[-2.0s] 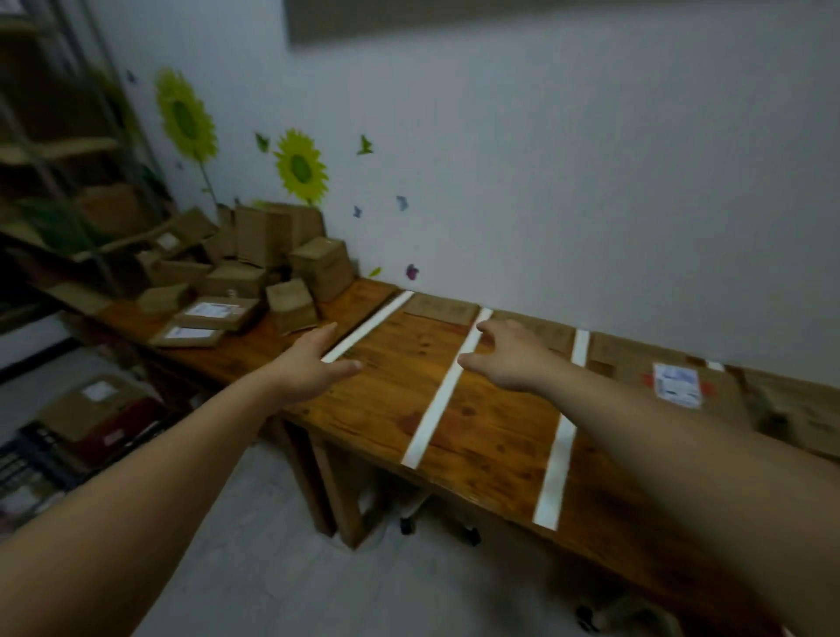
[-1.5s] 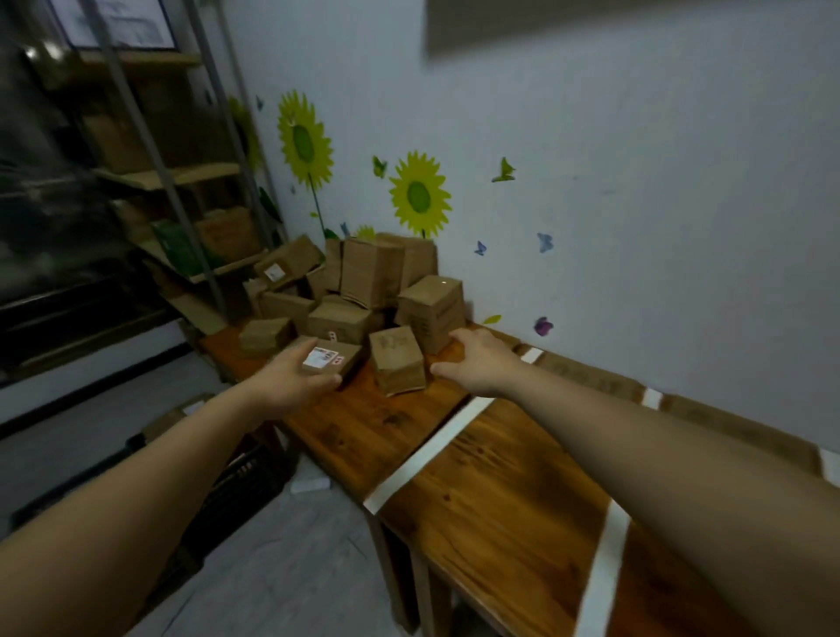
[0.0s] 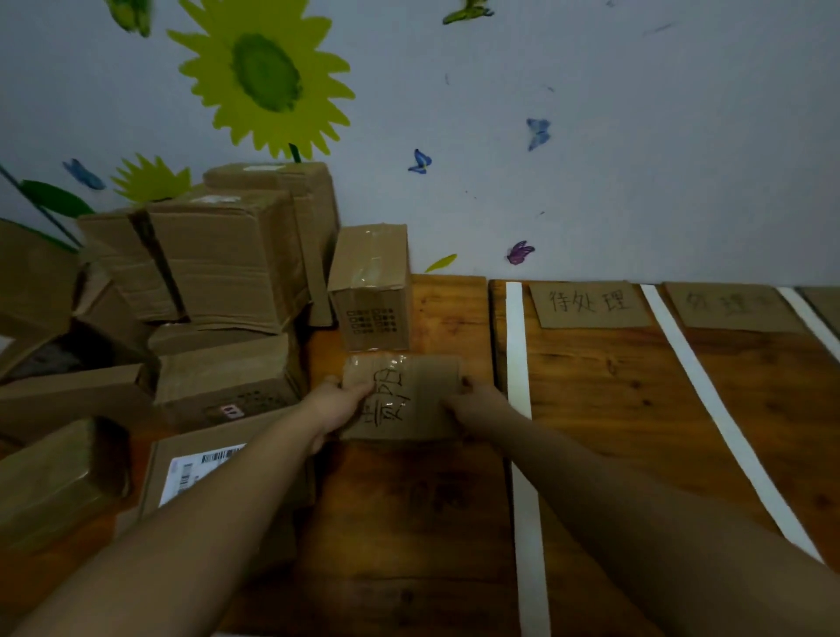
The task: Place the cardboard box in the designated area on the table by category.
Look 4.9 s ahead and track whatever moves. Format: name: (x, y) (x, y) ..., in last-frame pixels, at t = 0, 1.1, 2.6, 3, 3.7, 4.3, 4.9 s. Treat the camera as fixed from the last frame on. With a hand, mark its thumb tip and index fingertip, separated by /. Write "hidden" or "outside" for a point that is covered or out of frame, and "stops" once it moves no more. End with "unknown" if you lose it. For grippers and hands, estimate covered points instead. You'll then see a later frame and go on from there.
small cardboard box with black handwriting and white label: (400, 397) (392, 288) outside outside outside outside outside
left hand: (372, 376)/(354, 382) (219, 306)/(210, 196) outside outside outside outside outside
right hand: (444, 396)/(448, 387) (585, 327)/(698, 121) outside outside outside outside outside

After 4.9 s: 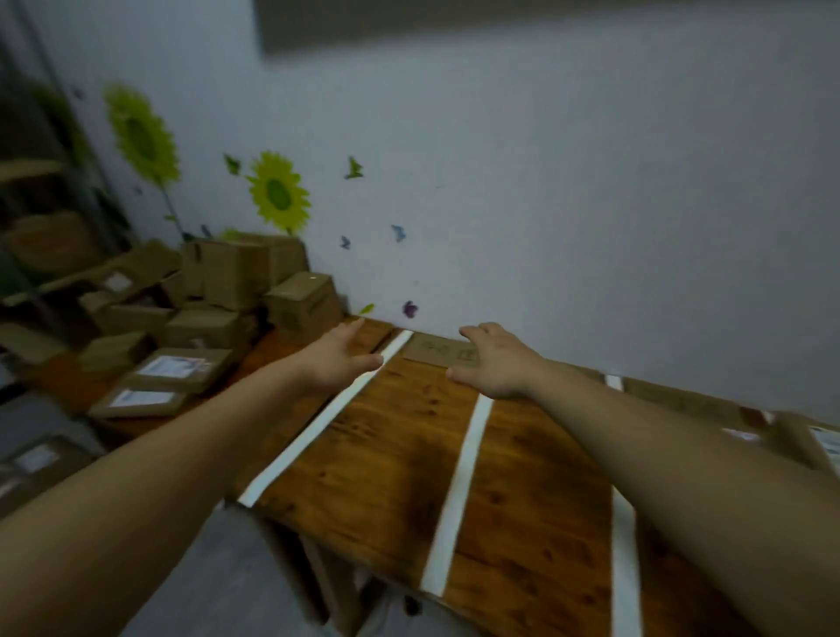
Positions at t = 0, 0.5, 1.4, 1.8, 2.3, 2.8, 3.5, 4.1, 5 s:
cardboard box with yellow-cornered label: (134, 269) (134, 269) (134, 269) (135, 270) (143, 265) (130, 251) (124, 208) (176, 231) (292, 325)
left hand: (384, 352)/(362, 316) (168, 341)/(150, 315) (64, 258)/(55, 244) (88, 253)/(81, 249) (99, 240)/(110, 250) (58, 233)/(76, 232) (39, 227)/(44, 203) (100, 242)/(97, 227) (231, 301)/(258, 267)
right hand: (441, 370)/(460, 326) (247, 332)/(270, 297) (122, 259)/(150, 246) (106, 251)/(135, 246) (115, 258)/(136, 238) (85, 222)/(103, 243) (63, 229)/(67, 219) (111, 244)/(111, 223) (222, 345)/(259, 300)

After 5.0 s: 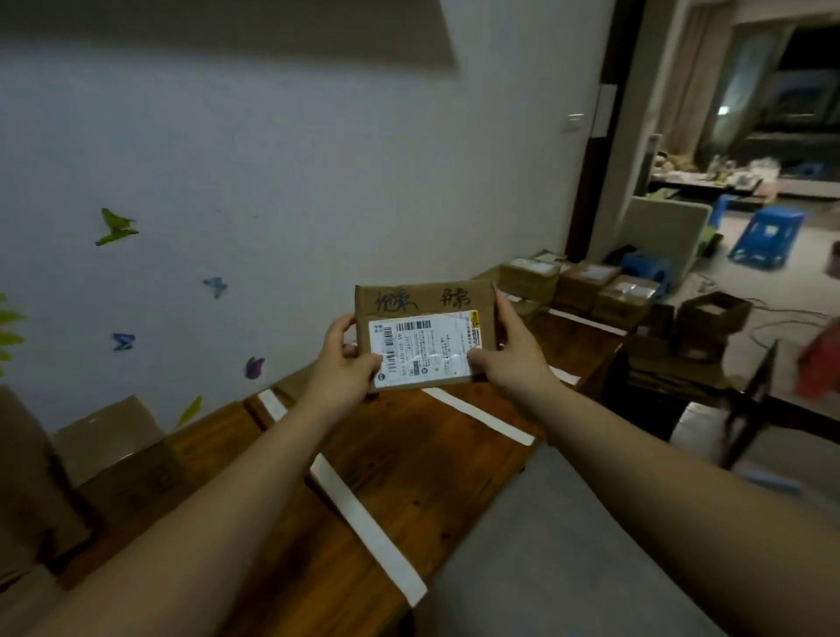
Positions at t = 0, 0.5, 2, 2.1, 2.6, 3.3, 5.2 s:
cardboard box with yellow-cornered label: (427, 335) (620, 308) (633, 279) (632, 279) (644, 269) hidden hidden
left hand: (378, 354)/(361, 311) (592, 320)/(562, 282) (647, 278)/(625, 273) (647, 276)/(627, 272) (640, 261)/(614, 257) (635, 309)/(595, 306) outside
right hand: (469, 355)/(493, 283) (658, 325)/(676, 280) (659, 266)/(649, 268) (659, 267)/(647, 264) (654, 247)/(638, 239) (618, 284)/(579, 269) outside

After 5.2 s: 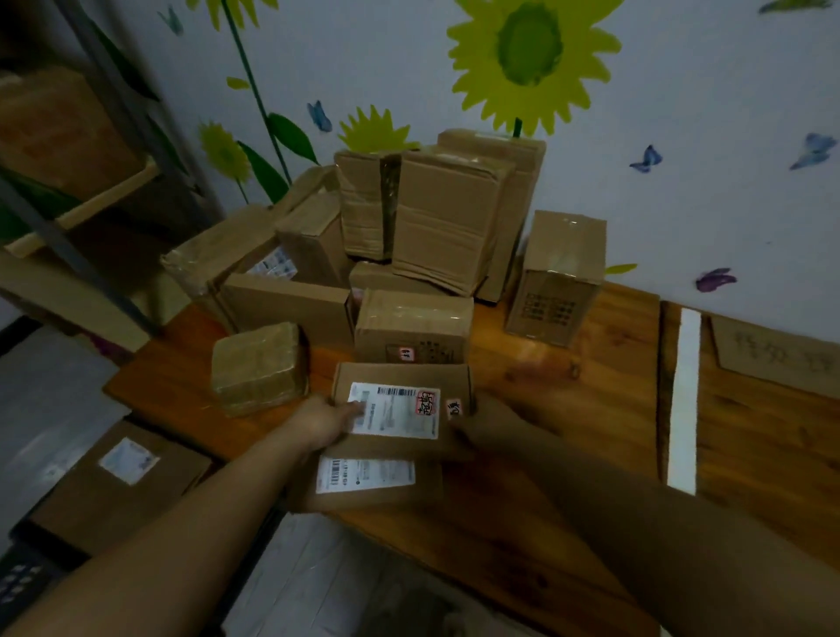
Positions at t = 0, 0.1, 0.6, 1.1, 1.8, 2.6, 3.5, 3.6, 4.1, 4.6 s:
flat cardboard box with two red-edged stickers: (400, 411) (398, 408) (369, 348) outside outside outside outside outside outside outside
left hand: (361, 404)/(359, 412) (354, 400)/(355, 404) (310, 321)/(298, 234) (574, 412)/(596, 249) outside outside outside outside outside outside
right hand: (450, 416)/(447, 401) (455, 413)/(459, 395) (462, 391)/(580, 300) outside unknown

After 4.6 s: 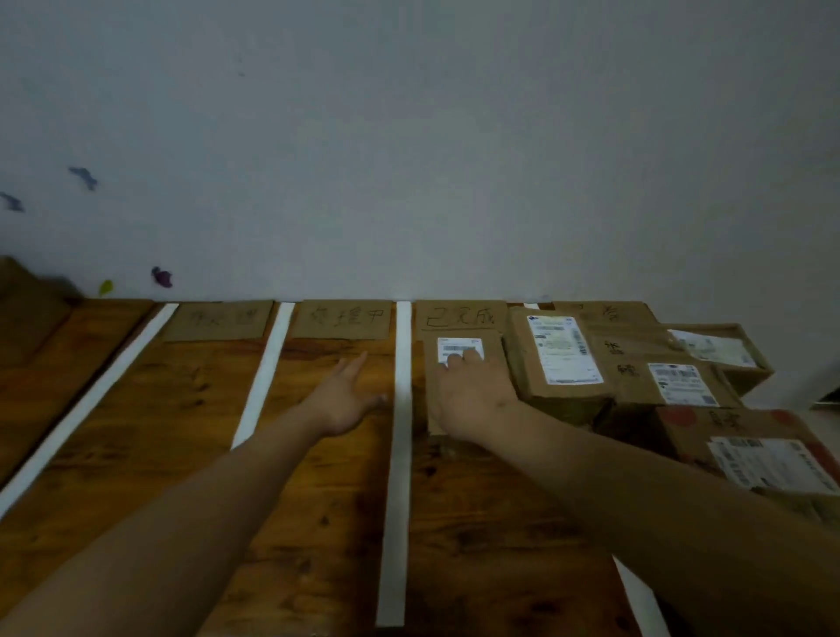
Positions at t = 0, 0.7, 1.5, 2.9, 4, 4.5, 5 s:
thin flat cardboard box with white label: outside outside outside outside (182, 428) (314, 436) (344, 410)
left hand: (388, 392)/(363, 346) outside outside outside (91, 491)/(150, 428) (279, 453)/(304, 430) (308, 453)/(329, 402)
right hand: (432, 399)/(439, 371) outside outside outside (109, 491)/(186, 434) (290, 448)/(319, 414) (338, 467)/(351, 411)

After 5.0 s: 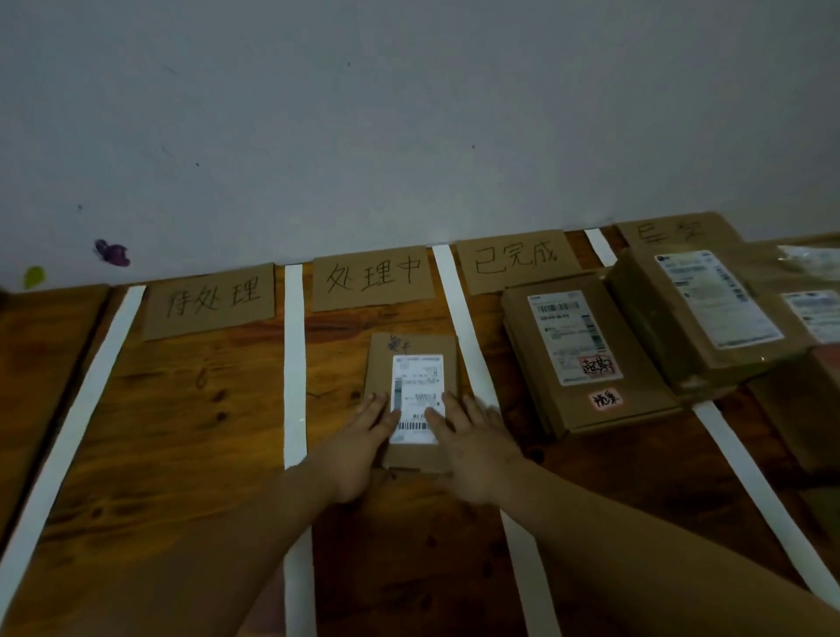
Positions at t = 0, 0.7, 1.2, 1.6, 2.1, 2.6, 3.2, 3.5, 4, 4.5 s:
thin flat cardboard box with white label: (415, 399) (441, 352) stops
left hand: (390, 463)/(398, 394) (61, 450)/(24, 389) outside outside outside outside outside outside outside outside
right hand: (431, 473)/(427, 400) (195, 402)/(212, 337) outside outside outside outside outside outside unknown

